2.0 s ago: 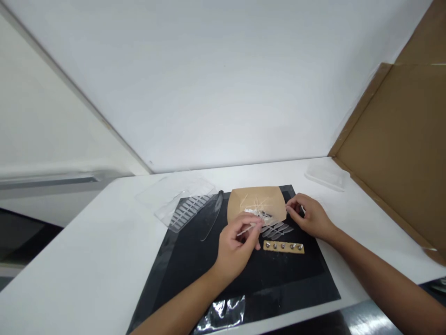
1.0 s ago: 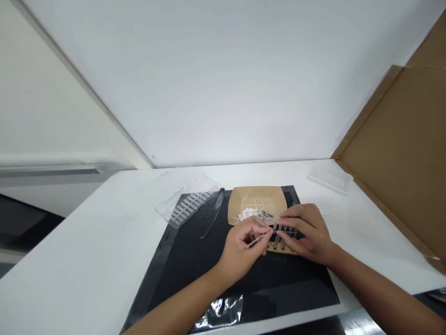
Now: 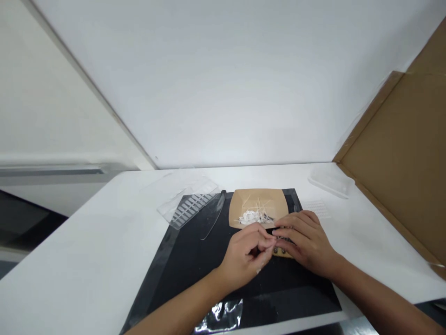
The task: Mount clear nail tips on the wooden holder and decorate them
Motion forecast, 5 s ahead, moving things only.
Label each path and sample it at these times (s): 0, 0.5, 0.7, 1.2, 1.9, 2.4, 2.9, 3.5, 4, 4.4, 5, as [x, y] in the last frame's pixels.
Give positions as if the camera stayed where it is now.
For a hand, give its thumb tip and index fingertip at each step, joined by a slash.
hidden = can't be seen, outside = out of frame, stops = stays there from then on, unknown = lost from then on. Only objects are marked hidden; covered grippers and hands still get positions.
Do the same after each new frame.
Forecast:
clear plastic strip of nail tips: [275, 238] [276, 241] [276, 241] [276, 240] [275, 240] [276, 242] [267, 220] [261, 215] [265, 219] [264, 219] [270, 227]
left hand: [272, 245]/[271, 252] [271, 245]/[273, 252] [271, 247]/[273, 253] [271, 245]/[274, 250] [271, 245]/[270, 252] [271, 244]/[268, 252] [259, 225]/[256, 228] [253, 217]/[249, 219] [256, 220]/[252, 223] [257, 222]/[253, 225] [263, 231]/[264, 232]
right hand: [277, 239]/[275, 235] [278, 239]/[276, 232] [278, 243]/[276, 231] [279, 240]/[279, 224] [281, 238]/[281, 235] [286, 243]/[283, 252] [299, 212]/[301, 210] [291, 222]/[295, 225] [290, 223]/[289, 226] [296, 219]/[288, 215] [290, 221]/[290, 231]

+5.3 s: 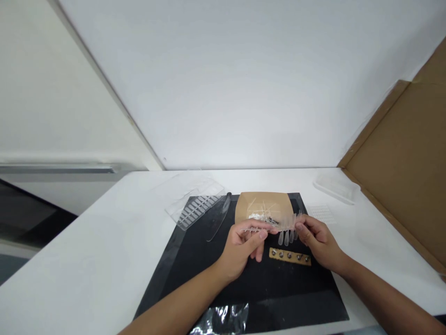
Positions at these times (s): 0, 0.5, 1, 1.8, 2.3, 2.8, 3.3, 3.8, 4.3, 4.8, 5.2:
clear plastic strip of nail tips: [277, 228] [279, 226] [280, 229] [280, 241] [279, 235] [282, 239] [282, 237] [283, 236] [282, 241] [284, 243] [283, 239]
left hand: [266, 231]/[272, 229] [258, 240]/[274, 220] [257, 247]/[278, 225] [285, 263]/[277, 241] [270, 232]/[280, 237] [283, 257]/[279, 244] [284, 257]/[282, 238] [282, 251]/[277, 239] [283, 250]/[270, 247] [281, 244]/[265, 253] [282, 246]/[273, 242]
right hand: [297, 224]/[297, 235] [297, 223]/[298, 235] [296, 223]/[295, 233] [295, 227]/[296, 235] [296, 225]/[298, 235] [296, 230]/[298, 239] [297, 231]/[298, 241] [295, 235]/[298, 244] [292, 238]/[298, 249] [291, 240]/[297, 251] [293, 235]/[296, 245]

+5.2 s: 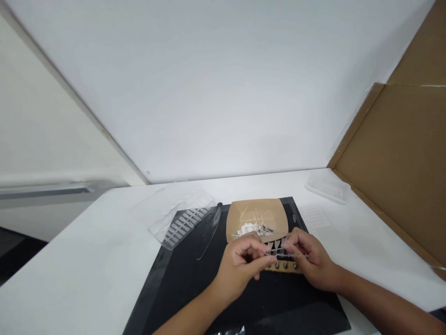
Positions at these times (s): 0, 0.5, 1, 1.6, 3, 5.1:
clear plastic strip of nail tips: [277, 250] [277, 248] [275, 245] [274, 244] [274, 240] hidden
left hand: [276, 259]/[267, 255] [270, 249]/[267, 256] [270, 252]/[265, 248] [259, 240]/[262, 248] [255, 240]/[264, 235] [283, 268]/[289, 269]

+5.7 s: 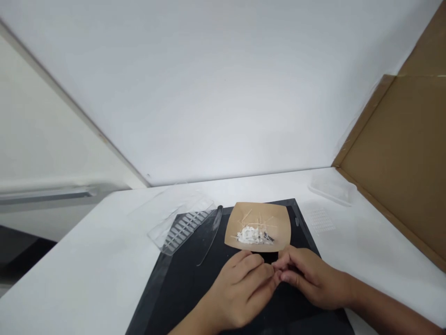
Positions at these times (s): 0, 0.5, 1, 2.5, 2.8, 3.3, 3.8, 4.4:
curved black nail file: [212, 236] [212, 236] [213, 228] [254, 218] [258, 224] [259, 223] [260, 224] [260, 227]
single clear nail tip: hidden [283, 246] [289, 233] [273, 219] [266, 215] [266, 214] [265, 216] [275, 212]
left hand: [275, 275]/[275, 281] [234, 225]/[230, 229] [216, 238]/[214, 242] [249, 232]/[248, 229] [253, 233]/[252, 238] [253, 236]/[251, 238] [253, 238]/[252, 238] [257, 232]/[255, 230]
right hand: [283, 276]/[279, 277] [292, 246]/[285, 250] [294, 233]/[292, 236] [279, 217]/[278, 224] [274, 214]/[272, 221] [271, 214]/[270, 222] [269, 215]/[269, 225] [281, 213]/[281, 222]

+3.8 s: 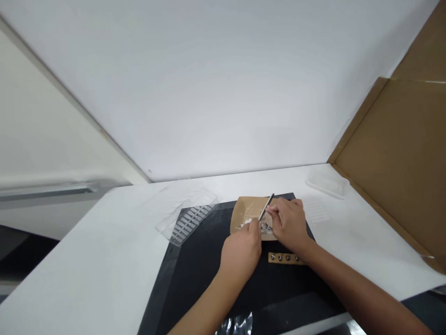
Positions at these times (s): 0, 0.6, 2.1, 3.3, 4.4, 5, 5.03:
single clear nail tip: [266, 208] [276, 204] [266, 216] [266, 213] [263, 219] [266, 207] [266, 209]
left hand: [256, 228]/[254, 229] [259, 223]/[256, 222] [261, 226]/[266, 224] stops
right hand: [271, 208]/[271, 216] [281, 205]/[282, 213] [270, 212]/[271, 219] stops

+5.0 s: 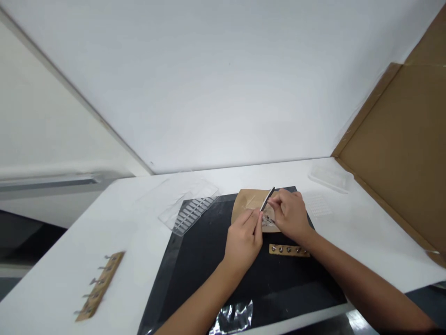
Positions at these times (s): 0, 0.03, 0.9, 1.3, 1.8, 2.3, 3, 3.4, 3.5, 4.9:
curved black nail file: [262, 209] [261, 210] [259, 210] [215, 201] [223, 196] [220, 213] stops
single clear nail tip: [268, 201] [267, 202] [263, 208] [266, 210] [270, 216] [271, 229] [272, 234] [269, 247] stops
left hand: [260, 218]/[266, 216] [260, 218]/[266, 217] [260, 218]/[265, 217] [220, 200]/[215, 196] [236, 204]/[234, 207] [271, 226]/[273, 227] [270, 232]/[259, 244] [265, 244]/[246, 253] [266, 250]/[242, 254] [270, 247]/[267, 248]
right hand: [269, 205]/[272, 213] [269, 206]/[272, 214] [266, 206]/[270, 214] [270, 208]/[275, 214] [274, 214]/[285, 224] [273, 230]/[284, 240] [269, 245]/[270, 234] [273, 259]/[270, 248] [273, 259]/[269, 248] [273, 259]/[273, 249]

